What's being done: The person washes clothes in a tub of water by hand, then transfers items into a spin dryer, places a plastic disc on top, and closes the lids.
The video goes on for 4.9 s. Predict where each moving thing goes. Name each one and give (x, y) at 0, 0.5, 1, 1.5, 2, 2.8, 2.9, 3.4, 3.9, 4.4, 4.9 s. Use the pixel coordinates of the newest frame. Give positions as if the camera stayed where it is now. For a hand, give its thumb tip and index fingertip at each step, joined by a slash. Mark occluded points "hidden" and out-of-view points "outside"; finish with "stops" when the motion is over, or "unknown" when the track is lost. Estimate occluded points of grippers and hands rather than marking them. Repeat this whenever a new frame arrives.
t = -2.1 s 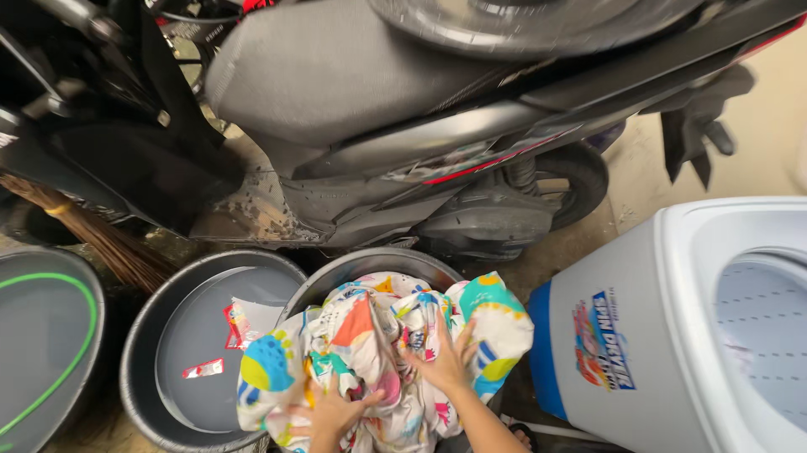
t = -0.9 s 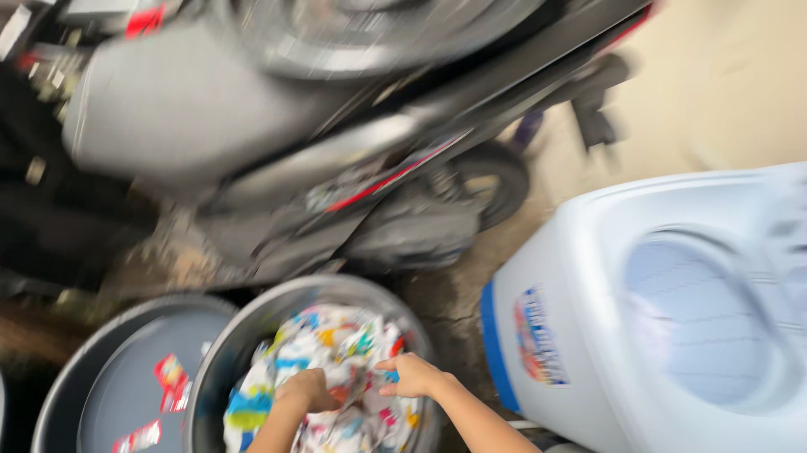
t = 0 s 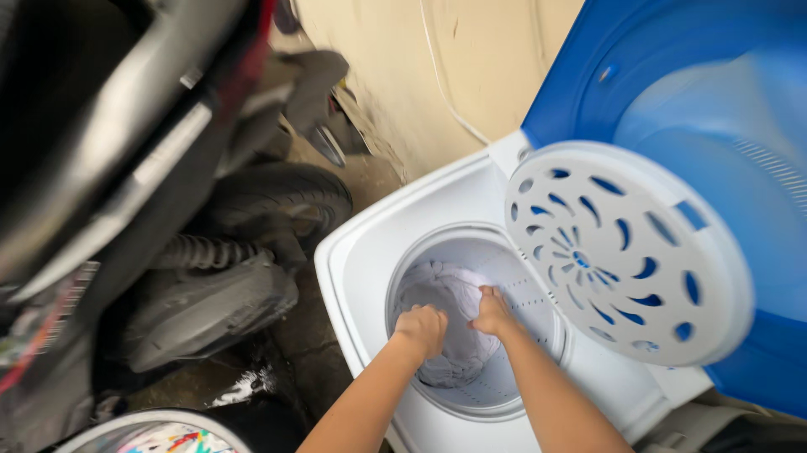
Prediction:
pale lavender and grey laundry bundle: (451, 321) (444, 321) (448, 319) (473, 328) (687, 323) hidden outside outside stops
left hand: (434, 337)/(434, 320) (428, 340)/(427, 325) (436, 333)/(429, 295) (478, 362)/(409, 254) (409, 437)/(373, 308) unknown
right hand: (468, 326)/(483, 287) (464, 323)/(488, 288) (457, 321)/(462, 309) (465, 315)/(487, 279) unknown

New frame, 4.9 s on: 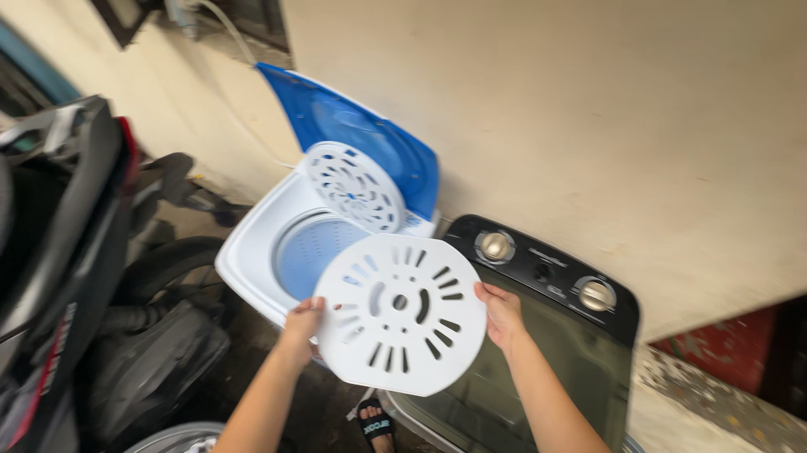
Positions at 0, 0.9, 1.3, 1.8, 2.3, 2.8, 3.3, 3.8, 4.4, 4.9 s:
white slotted plastic disc: (400, 310) (279, 229) (348, 234) (327, 202) (338, 219) (372, 173) (372, 173) (372, 173) (372, 173) hidden
white perforated hinged inner lid: (354, 187) (363, 180) (333, 153) (333, 194) (332, 231) (355, 186) (351, 193) stops
left hand: (322, 299)/(327, 299) (193, 263)/(220, 256) (254, 229)/(274, 228) (235, 201)/(255, 207) (267, 194)/(278, 207) (308, 153)/(326, 174) (311, 166)/(329, 181) (230, 218)/(256, 226) outside outside
right hand: (477, 285)/(471, 283) (392, 208)/(401, 201) (436, 216)/(410, 214) (380, 223)/(374, 212) (362, 258)/(375, 259) (387, 208)/(403, 215) (370, 224)/(373, 235) (309, 236)/(312, 235) (13, 320)/(38, 318) (55, 298)/(67, 283)

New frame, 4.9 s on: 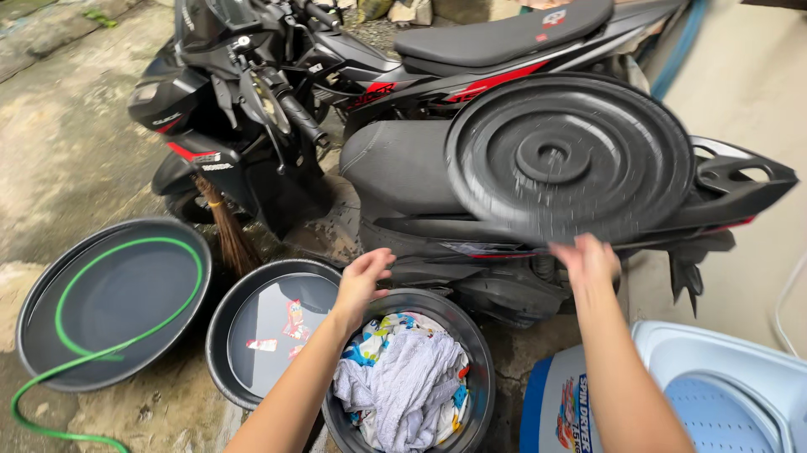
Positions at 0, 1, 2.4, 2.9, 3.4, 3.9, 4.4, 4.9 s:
round black bucket lid: (565, 157) (401, 371) (389, 384) (389, 384) (389, 384) hidden hidden hidden
left hand: (380, 255)/(389, 252) (311, 418)/(330, 419) outside/(342, 449) (325, 435)/(324, 416) outside outside outside outside
right hand: (578, 239)/(587, 236) (492, 405)/(481, 383) (479, 412)/(484, 372) (365, 401)/(353, 390) outside outside outside outside

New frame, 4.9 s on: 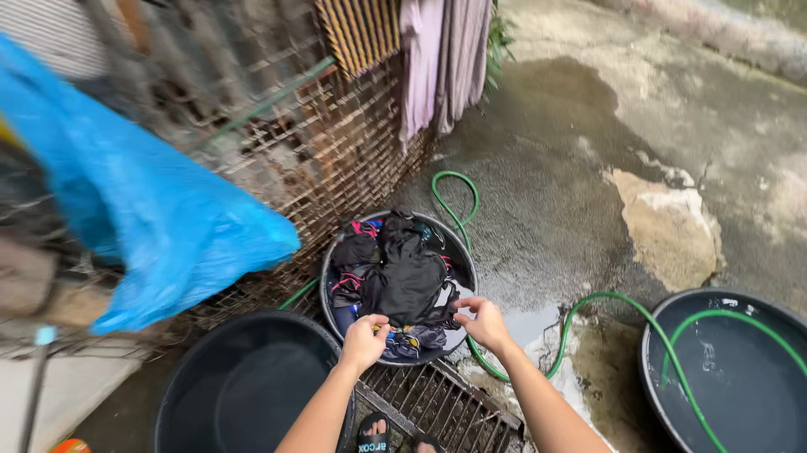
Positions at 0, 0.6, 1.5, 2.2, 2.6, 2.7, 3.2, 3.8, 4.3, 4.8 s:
black and orange printed garment: (410, 341) (410, 341) (419, 334) (425, 324) (437, 320) (436, 321) (439, 323) (428, 327) (439, 300) (425, 295)
left hand: (387, 322)/(384, 318) (401, 333)/(402, 332) (405, 341)/(410, 330) (413, 330)/(413, 328) (420, 313)/(420, 311) (420, 317)/(418, 314) (412, 343)/(408, 330) (415, 349)/(411, 326) (418, 304)/(423, 299) (423, 290)/(424, 277)
right hand: (456, 318)/(457, 306) (436, 322)/(434, 317) (427, 337)/(428, 331) (436, 318)/(433, 315) (418, 327)/(420, 322) (422, 327)/(426, 324) (417, 338)/(420, 324) (435, 304)/(435, 305) (449, 273)/(451, 270) (430, 304)/(431, 280)

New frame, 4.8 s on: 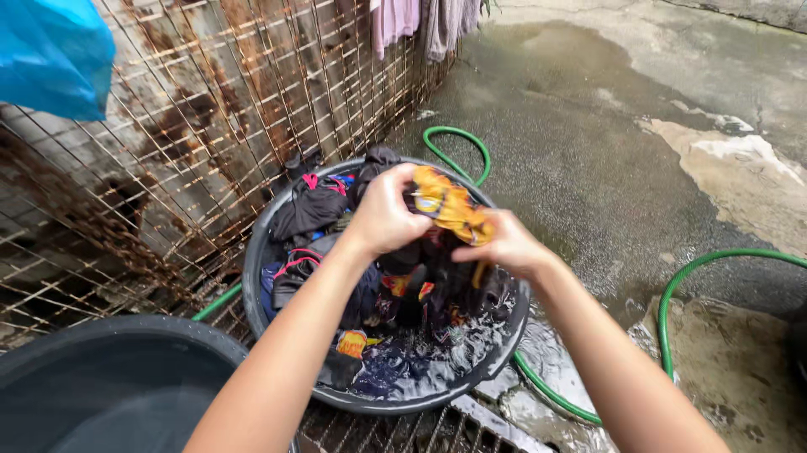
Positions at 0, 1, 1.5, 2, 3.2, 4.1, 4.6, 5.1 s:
black and orange printed garment: (441, 233) (414, 294) (428, 290) (451, 182) (408, 143) (426, 218) (428, 211) (405, 208)
left hand: (438, 212)/(437, 184) (385, 301)/(386, 268) (413, 302)/(401, 269) (458, 269)/(442, 218) (375, 187)/(409, 173) (377, 164)/(406, 163) (403, 182)/(406, 165) (412, 167)/(425, 175)
right hand: (454, 257)/(448, 217) (437, 303)/(424, 285) (454, 293)/(441, 280) (467, 109)/(459, 90) (431, 131)/(443, 86) (456, 184)/(423, 188) (473, 170)/(427, 183) (410, 242)/(406, 225)

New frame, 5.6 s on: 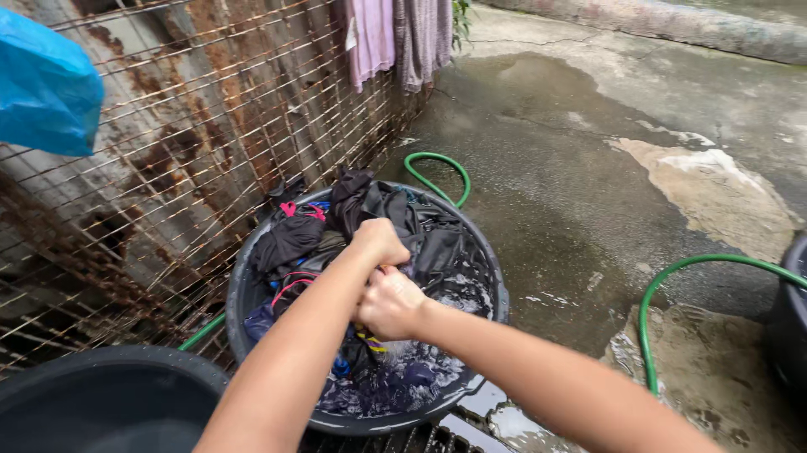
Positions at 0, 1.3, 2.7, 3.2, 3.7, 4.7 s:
navy blue garment: (410, 377) hidden (373, 383) (370, 356) (369, 353) (372, 341)
left hand: (399, 253)/(387, 245) outside (366, 390)/(367, 339) (396, 318)/(382, 303) (371, 341)/(373, 330) (337, 343)/(334, 344)

